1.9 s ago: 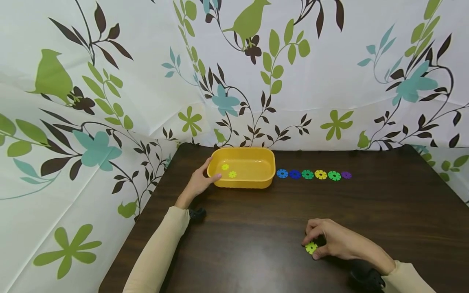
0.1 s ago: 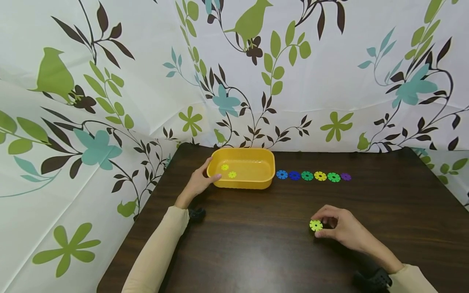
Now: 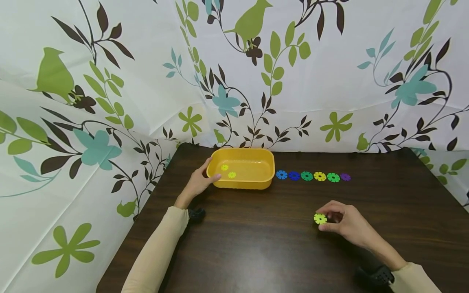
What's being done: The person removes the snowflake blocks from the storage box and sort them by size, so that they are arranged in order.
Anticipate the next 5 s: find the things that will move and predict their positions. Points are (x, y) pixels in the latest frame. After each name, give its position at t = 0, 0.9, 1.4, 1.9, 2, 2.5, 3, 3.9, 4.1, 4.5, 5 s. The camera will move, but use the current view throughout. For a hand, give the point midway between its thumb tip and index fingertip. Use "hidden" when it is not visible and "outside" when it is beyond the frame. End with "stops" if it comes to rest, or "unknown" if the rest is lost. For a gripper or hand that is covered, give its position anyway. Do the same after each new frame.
small lime-yellow snowflake block: (320, 219) (357, 187) (361, 178) (358, 177) stops
right hand: (319, 224) (356, 189) (361, 179) (359, 178) (359, 178) (360, 176) (338, 162) (242, 165) (232, 171) (228, 176) (231, 178)

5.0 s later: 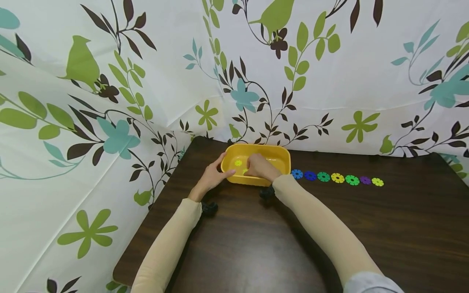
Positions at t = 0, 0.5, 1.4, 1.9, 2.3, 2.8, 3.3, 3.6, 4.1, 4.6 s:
small lime-yellow snowflake block: (245, 172) (245, 173) (248, 171) (258, 162) (280, 158) (314, 160) (356, 165) (379, 172) (393, 181) (390, 181)
right hand: (245, 175) (244, 175) (245, 174) (256, 164) (277, 160) (313, 162) (357, 168) (382, 174) (398, 182) (398, 181)

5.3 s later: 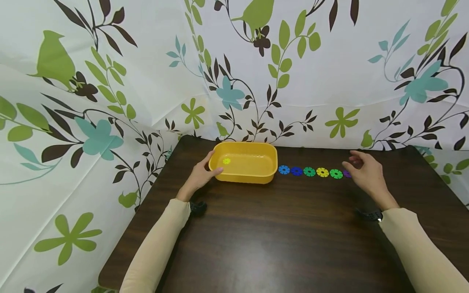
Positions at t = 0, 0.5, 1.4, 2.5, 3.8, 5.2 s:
small lime-yellow snowflake block: (226, 161) (226, 161) (226, 161) hidden (224, 163) (263, 155)
right hand: (350, 158) (292, 157) (227, 164) (226, 164) (222, 164) (261, 157)

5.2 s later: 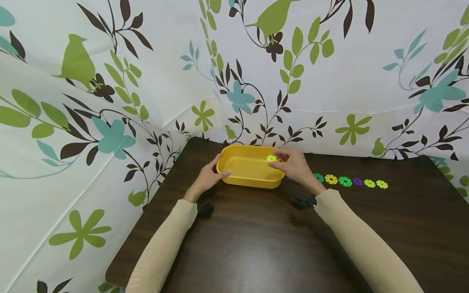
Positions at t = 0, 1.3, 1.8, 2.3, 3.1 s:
small lime-yellow snowflake block: (272, 159) (361, 178) (396, 182) stops
right hand: (270, 161) (362, 179) (400, 184) stops

